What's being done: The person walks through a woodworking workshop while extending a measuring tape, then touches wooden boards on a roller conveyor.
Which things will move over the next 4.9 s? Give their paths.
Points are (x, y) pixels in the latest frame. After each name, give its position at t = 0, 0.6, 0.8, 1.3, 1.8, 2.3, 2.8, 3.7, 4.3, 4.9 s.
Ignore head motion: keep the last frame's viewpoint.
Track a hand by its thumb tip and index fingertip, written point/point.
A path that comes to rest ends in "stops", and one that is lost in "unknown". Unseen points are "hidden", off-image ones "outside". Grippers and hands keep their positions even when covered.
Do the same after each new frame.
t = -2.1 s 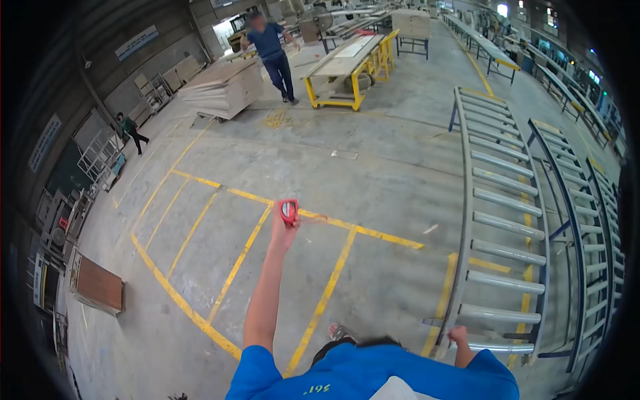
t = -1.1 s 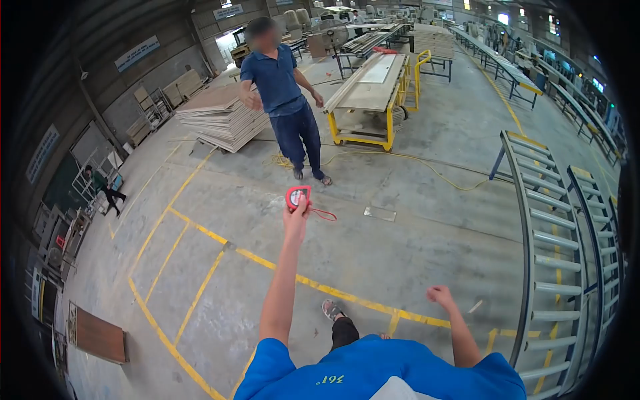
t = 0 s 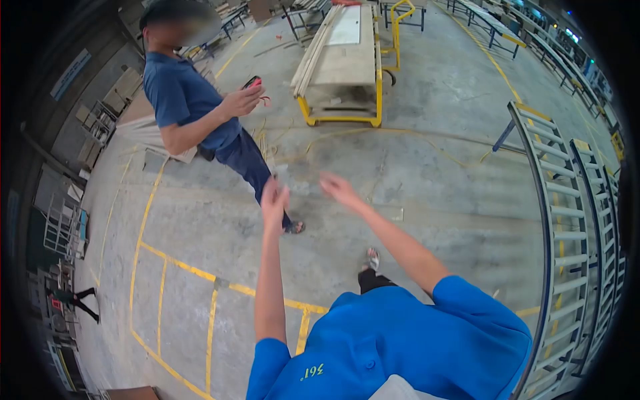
left hand: (286, 193)/(280, 186) (311, 263)/(310, 262) (320, 200)/(322, 203) (299, 206)/(299, 209) (276, 178)/(278, 179) (256, 145)/(257, 147) (241, 144)/(243, 146) (236, 88)/(237, 90) (248, 86)/(248, 88) (240, 56)/(241, 57)
right hand: (326, 188)/(324, 181) (433, 278)/(433, 278) (409, 226)/(409, 229) (393, 178)/(394, 182) (346, 140)/(348, 143) (320, 104)/(319, 106) (299, 105)/(302, 106) (290, 70)/(291, 72) (291, 66)/(291, 68) (277, 55)/(279, 56)

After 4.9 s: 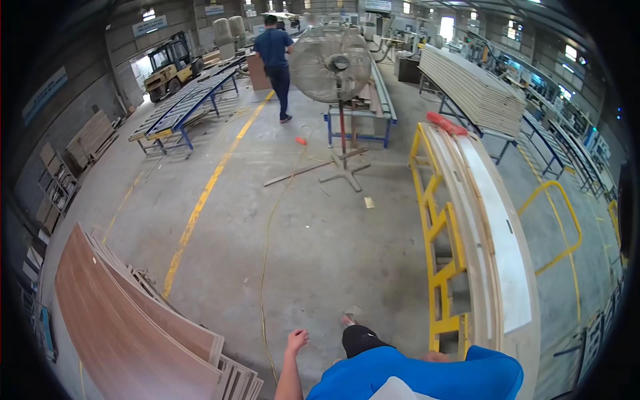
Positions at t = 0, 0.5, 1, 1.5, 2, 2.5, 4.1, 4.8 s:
left hand: (306, 332)/(307, 331) (249, 299)/(250, 301) (220, 233)/(222, 235) (204, 181)/(205, 183) (206, 165)/(207, 166) (204, 131)/(205, 133) (257, 89)/(258, 90) (269, 81)/(269, 83)
right hand: (421, 365)/(422, 365) (343, 245)/(344, 249) (338, 224)/(338, 227) (283, 197)/(285, 198) (267, 155)/(268, 156) (241, 138)/(241, 140) (280, 81)/(280, 82) (289, 85)/(290, 86)

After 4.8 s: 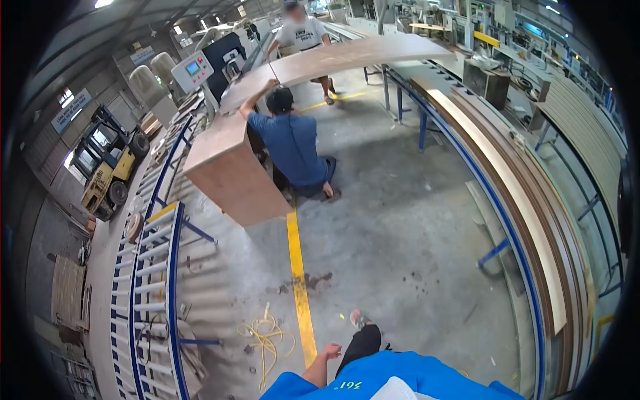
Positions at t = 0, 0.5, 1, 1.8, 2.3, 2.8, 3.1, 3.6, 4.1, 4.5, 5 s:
left hand: (341, 345)/(343, 345) (317, 257)/(319, 259) (323, 282)/(325, 286) (322, 264)/(324, 266) (290, 259)/(292, 261) (313, 277)/(314, 279) (307, 257)/(308, 258) (309, 266)/(310, 267) stops
right hand: (437, 371)/(439, 372) (438, 309)/(436, 312) (430, 211)/(429, 214) (426, 251)/(426, 255) (404, 271)/(404, 274) (415, 243)/(414, 246) (402, 248)/(402, 251) (400, 248)/(398, 250) (393, 237)/(394, 240) (396, 244)/(396, 247) (402, 251)/(401, 254)

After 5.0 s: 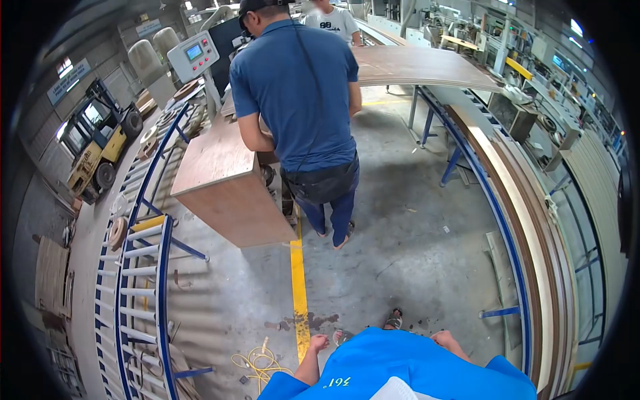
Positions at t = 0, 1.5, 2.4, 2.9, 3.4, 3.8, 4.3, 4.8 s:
left hand: (327, 336)/(329, 335) (326, 343)/(328, 341) (347, 330)/(348, 329) (339, 330)/(340, 330) (305, 320)/(307, 321) (274, 314)/(276, 315) (245, 297)/(247, 300) (227, 278)/(230, 280)
right hand: (433, 337)/(431, 338) (431, 342)/(428, 342) (448, 329)/(445, 331) (445, 315)/(443, 317) (410, 298)/(412, 301) (326, 231)/(341, 223) (269, 193)/(279, 185) (278, 182)/(282, 178)

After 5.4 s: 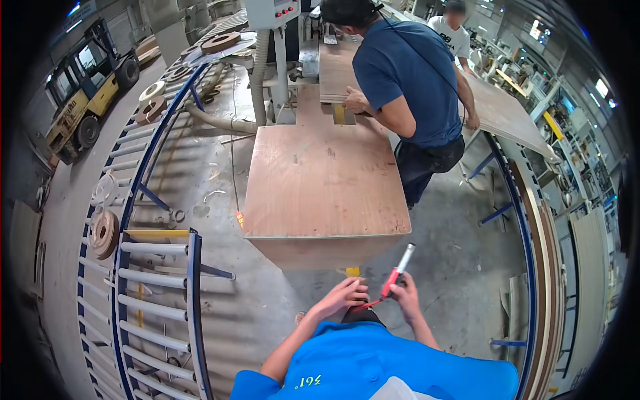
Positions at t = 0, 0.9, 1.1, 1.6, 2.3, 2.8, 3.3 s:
red and black tape measure: (393, 285) (326, 295) (324, 287) (317, 245) (282, 236) (266, 231) (273, 237)
left hand: (356, 282)/(364, 281) (339, 306)/(336, 290) (336, 294)/(332, 281) (323, 246)/(332, 243) (305, 235)/(306, 243) (289, 229)/(287, 243) (297, 230)/(295, 245)
right hand: (396, 285)/(401, 272) (363, 269)/(363, 265) (350, 257)/(351, 257) (350, 213)/(350, 212) (376, 183)/(375, 178) (354, 178)/(354, 174) (369, 190)/(368, 185)

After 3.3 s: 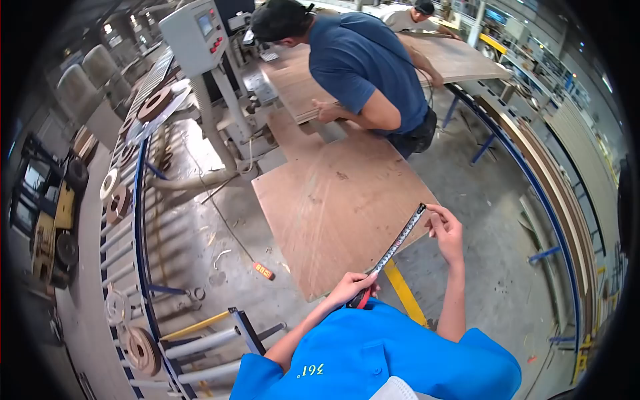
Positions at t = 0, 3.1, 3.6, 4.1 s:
red and black tape measure: (360, 297) (367, 285) stops
left hand: (373, 276)/(376, 289) (372, 260)/(380, 272) stops

